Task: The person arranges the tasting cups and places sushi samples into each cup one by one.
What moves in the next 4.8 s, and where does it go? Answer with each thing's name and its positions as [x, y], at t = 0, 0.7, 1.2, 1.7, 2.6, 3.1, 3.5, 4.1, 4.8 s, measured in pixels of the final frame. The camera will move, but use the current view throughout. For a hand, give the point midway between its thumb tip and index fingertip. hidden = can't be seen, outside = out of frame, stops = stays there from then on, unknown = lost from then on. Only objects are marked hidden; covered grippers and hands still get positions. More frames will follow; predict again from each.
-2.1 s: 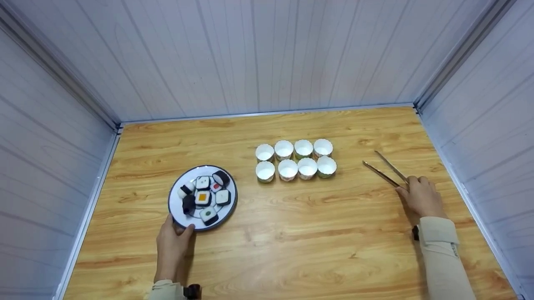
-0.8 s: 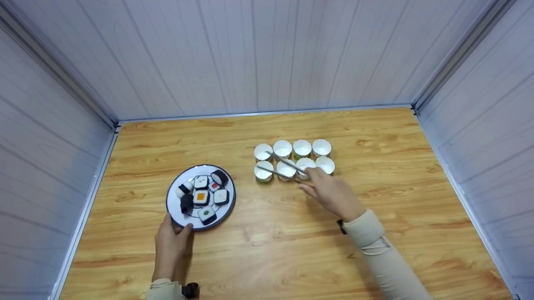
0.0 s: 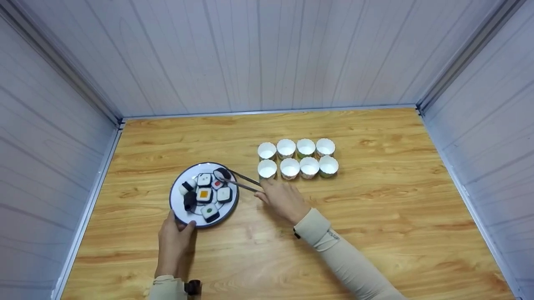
metal tongs: [244, 182] [242, 182] [251, 175] [280, 158] [284, 159] [284, 160] [259, 187] [249, 199] [250, 195]
rounded sushi with dark wrap: [222, 174] [221, 175] [228, 165] [259, 147] [267, 150] stops
right hand: [257, 190] [254, 190] [264, 186] [290, 170] [295, 169] [292, 169] [269, 190] [261, 201] [263, 197]

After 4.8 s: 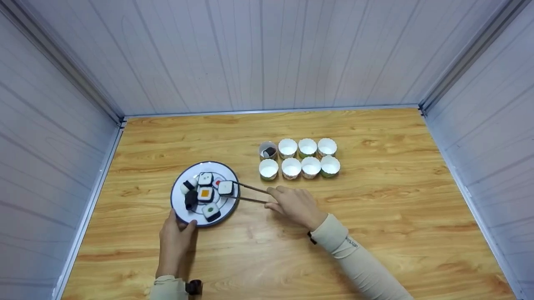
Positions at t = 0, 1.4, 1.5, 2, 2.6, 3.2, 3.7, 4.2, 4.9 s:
metal tongs: [251, 194] [309, 157] [309, 157] [307, 157] [292, 164] [244, 207] [233, 214] [233, 212] [269, 183]
square sushi with pale center: [226, 188] [288, 145] stops
square sushi with green center: [211, 212] [211, 212] [211, 212] [211, 212] [211, 212] [211, 212] [211, 212] [212, 208] [247, 174]
right hand: [264, 197] [316, 161] [315, 161] [315, 161] [301, 171] [257, 209] [248, 218] [250, 217] [281, 189]

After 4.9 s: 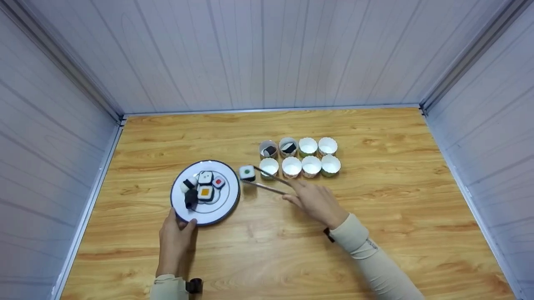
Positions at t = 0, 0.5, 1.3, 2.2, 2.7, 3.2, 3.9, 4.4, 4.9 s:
metal tongs: [270, 182] [311, 160] [327, 155] [308, 158] [255, 190] [228, 198] [230, 195] [269, 176] [321, 158]
square sushi with green center: [247, 173] [289, 147] [309, 143] [307, 148] stops
square sushi with orange center: [205, 193] [205, 193] [205, 193] [205, 193] [205, 193] [205, 193] [208, 191] [246, 166] [301, 143]
right hand: [281, 188] [320, 168] [335, 162] [319, 166] [268, 193] [245, 203] [245, 200] [281, 182] [330, 167]

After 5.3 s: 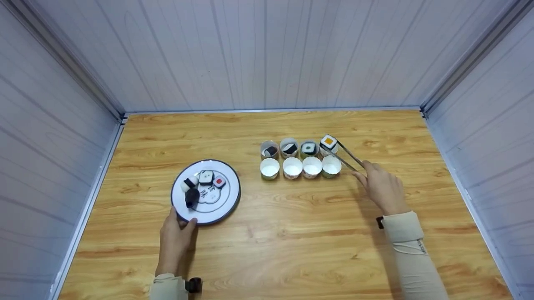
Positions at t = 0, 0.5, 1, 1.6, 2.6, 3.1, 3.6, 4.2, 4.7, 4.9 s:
metal tongs: [345, 157] [346, 158] [344, 157] [329, 158] [220, 204] [211, 203] [214, 198] [246, 188] [282, 180] [289, 179]
dark cone-shaped sushi: [192, 197] [192, 197] [192, 197] [192, 197] [192, 197] [192, 198] [194, 192] [221, 178] [258, 167] [267, 166]
right hand: [354, 168] [354, 168] [352, 166] [336, 167] [236, 206] [225, 203] [229, 201] [258, 193] [292, 187] [299, 188]

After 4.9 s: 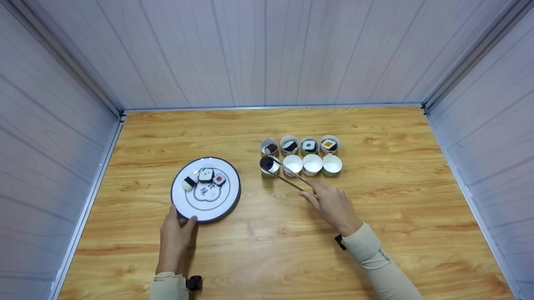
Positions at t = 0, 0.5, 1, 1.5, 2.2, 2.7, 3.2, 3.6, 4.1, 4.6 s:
metal tongs: [290, 177] [290, 176] [289, 174] [270, 178] [238, 186] [237, 185] [240, 185] [262, 180] [305, 175] [311, 176]
small sushi with red center: [219, 179] [219, 179] [219, 179] [219, 179] [219, 179] [219, 179] [221, 178] [241, 171] [284, 160] [293, 162]
right hand: [299, 185] [301, 186] [299, 182] [281, 183] [252, 191] [252, 194] [253, 191] [274, 186] [314, 184] [320, 184]

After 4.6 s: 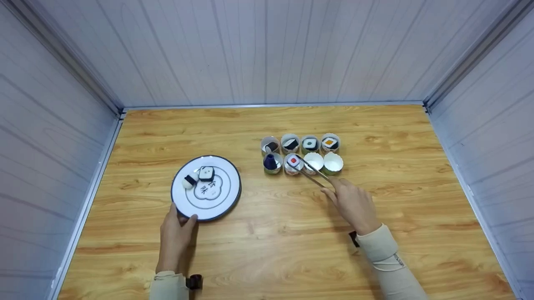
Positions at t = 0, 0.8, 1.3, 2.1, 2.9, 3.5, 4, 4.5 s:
metal tongs: [312, 174] [307, 172] [254, 175] [224, 177] [236, 178] [290, 176] [332, 171] [332, 172]
square sushi with speckled center: [206, 173] [206, 173] [206, 173] [206, 173] [216, 172] [266, 165] [311, 157] [314, 159]
right hand: [321, 183] [311, 179] [269, 181] [238, 181] [250, 183] [300, 182] [340, 181] [342, 182]

